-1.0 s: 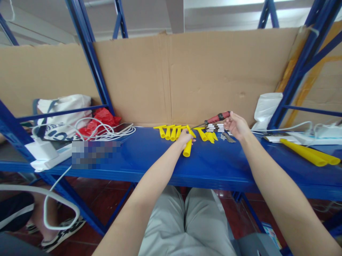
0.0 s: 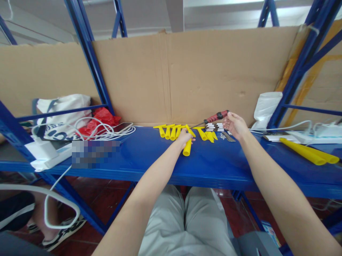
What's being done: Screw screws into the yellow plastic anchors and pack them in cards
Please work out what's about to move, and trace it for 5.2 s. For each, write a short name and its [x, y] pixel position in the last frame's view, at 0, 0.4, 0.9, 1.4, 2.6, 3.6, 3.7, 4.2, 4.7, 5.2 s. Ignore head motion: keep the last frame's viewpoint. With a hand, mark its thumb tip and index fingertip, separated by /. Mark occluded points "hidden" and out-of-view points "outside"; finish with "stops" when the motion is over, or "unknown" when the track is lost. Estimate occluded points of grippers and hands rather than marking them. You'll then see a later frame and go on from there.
red and black screwdriver: [213, 119] [213, 120] [214, 120] [213, 119] [214, 121] [214, 122] [214, 122] [214, 122] [219, 127] [206, 138]
right hand: [225, 110]/[227, 116] [225, 110]/[226, 115] [227, 109]/[228, 116] [226, 110]/[227, 116] [227, 108]/[226, 116] [222, 112]/[227, 118] [222, 113]/[227, 118] [223, 111]/[231, 119] [226, 111]/[233, 118] [210, 132]/[216, 134]

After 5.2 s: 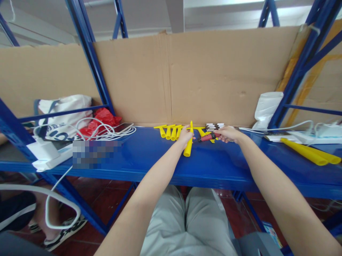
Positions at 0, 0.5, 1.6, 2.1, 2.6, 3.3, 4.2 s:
red and black screwdriver: [206, 138] [202, 144] stops
black and white packaging card: hidden [232, 130] [232, 130] [232, 130] hidden hidden [201, 131]
left hand: [193, 135]/[190, 125] [194, 137]/[196, 128] [189, 133]/[192, 129] [187, 131]/[190, 127] [187, 131]/[190, 127] [188, 130]/[189, 126] [190, 124]/[194, 127]
right hand: [210, 132]/[217, 135] [209, 141]/[218, 141] [219, 135]/[220, 140] [238, 129]/[239, 128] unknown

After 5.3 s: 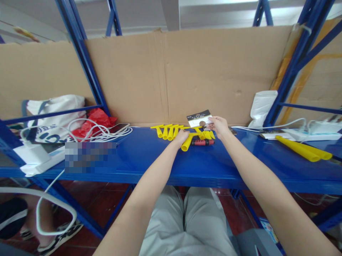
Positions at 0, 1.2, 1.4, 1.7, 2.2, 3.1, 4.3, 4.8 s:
yellow T-shaped plastic anchor: [189, 140] [179, 131] [177, 129] [178, 129] [196, 129] [203, 137] [203, 144] [203, 145]
black and white packaging card: [200, 119] [193, 124] [190, 127] [190, 126] [193, 124] [195, 122] [188, 127] [188, 127]
right hand: [208, 118]/[209, 119] [203, 123]/[203, 123] [199, 125]/[200, 125] [199, 125]/[199, 125] [202, 123]/[202, 123] [205, 121]/[205, 121] [193, 135]/[190, 130] [193, 135]/[187, 131]

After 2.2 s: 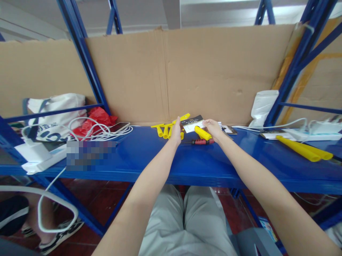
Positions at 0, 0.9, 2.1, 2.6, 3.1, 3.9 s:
yellow T-shaped plastic anchor: [196, 129] [203, 136] [203, 144] [203, 144] [207, 139] hidden
black and white packaging card: [193, 124] [195, 121] [189, 127] [189, 126] [202, 116] hidden
left hand: [179, 115]/[186, 119] [190, 124]/[181, 117] [184, 127]/[178, 122] [183, 125]/[177, 121] [184, 125]/[176, 122] [185, 128]/[178, 123]
right hand: [202, 123]/[203, 123] [205, 121]/[206, 121] [193, 134]/[190, 129] [193, 134]/[188, 131] [201, 125]/[198, 121] unknown

